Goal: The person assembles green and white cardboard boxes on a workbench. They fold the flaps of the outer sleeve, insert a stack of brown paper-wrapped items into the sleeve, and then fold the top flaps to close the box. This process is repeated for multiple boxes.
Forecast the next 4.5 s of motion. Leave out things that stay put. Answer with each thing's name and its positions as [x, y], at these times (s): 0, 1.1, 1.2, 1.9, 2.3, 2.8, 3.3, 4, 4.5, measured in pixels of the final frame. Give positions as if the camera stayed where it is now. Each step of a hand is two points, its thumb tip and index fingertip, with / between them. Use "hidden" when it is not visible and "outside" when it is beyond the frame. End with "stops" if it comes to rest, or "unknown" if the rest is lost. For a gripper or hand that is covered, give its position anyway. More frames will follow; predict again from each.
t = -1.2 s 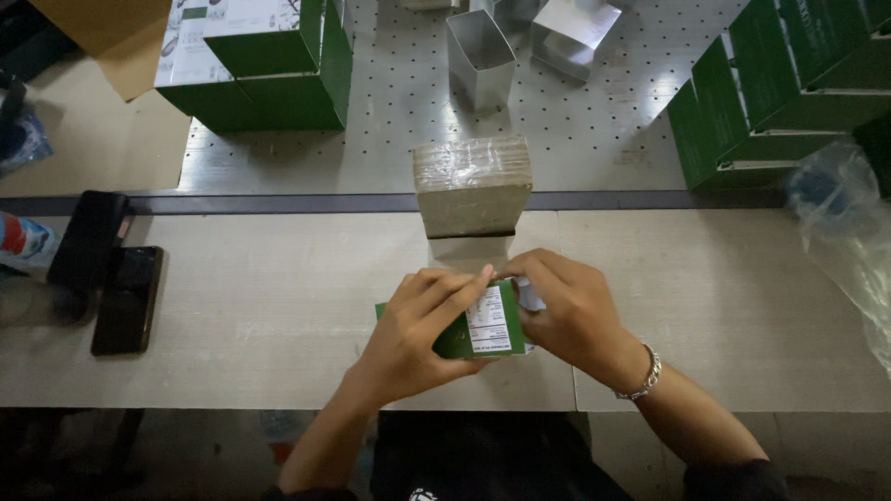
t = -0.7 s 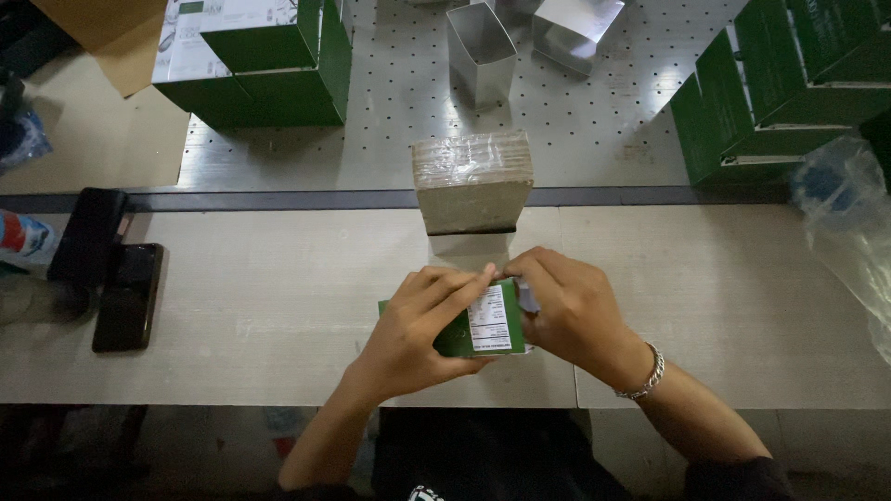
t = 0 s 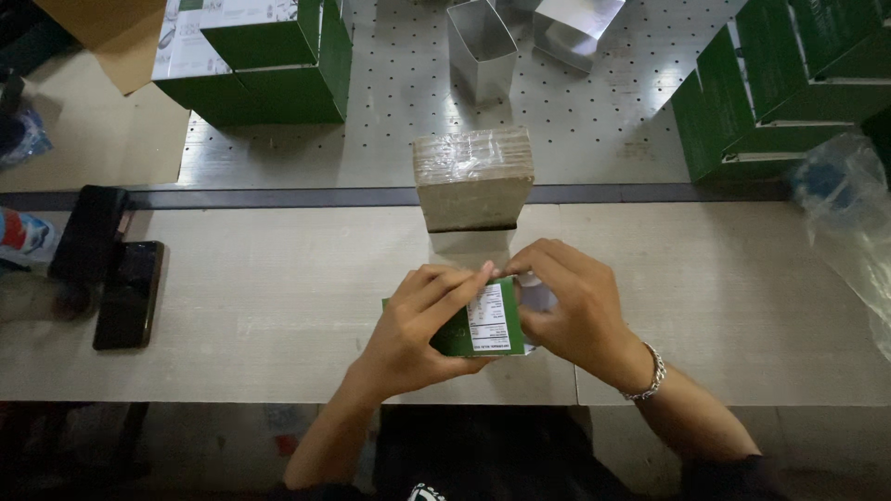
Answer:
green and white cardboard box: [473, 317] [482, 308] [485, 307] [483, 314] [482, 308] [484, 305] [485, 299] [491, 309] [488, 299]
left hand: [501, 363]/[496, 274] [495, 363]/[477, 263] [500, 365]/[480, 262] [505, 361]/[476, 271] [505, 350]/[468, 265] [504, 350]/[481, 284] [506, 344]/[479, 280] [510, 351]/[482, 272] [500, 344]/[464, 263]
right hand: [513, 295]/[508, 284] [527, 283]/[505, 270] [516, 287]/[505, 270] [510, 283]/[507, 275] [513, 281]/[511, 277] [514, 280]/[513, 283] [513, 277]/[513, 279] [521, 278]/[528, 283] [542, 277]/[546, 282]

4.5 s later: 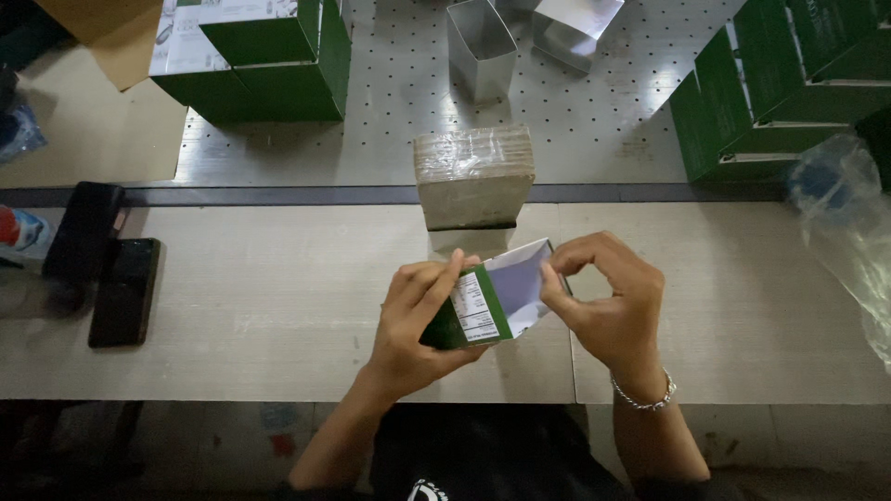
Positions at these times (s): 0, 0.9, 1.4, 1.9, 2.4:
green and white cardboard box: [487, 296] [468, 276] [477, 297] [474, 302] [474, 311]
left hand: [499, 342]/[463, 260] [451, 324]/[415, 252] [470, 344]/[460, 303] [481, 350]/[488, 299] [478, 353]/[480, 292]
right hand: [541, 275]/[545, 280] [686, 365]/[687, 370] [576, 417]/[577, 367] [507, 377]/[507, 356] [501, 381]/[519, 367]

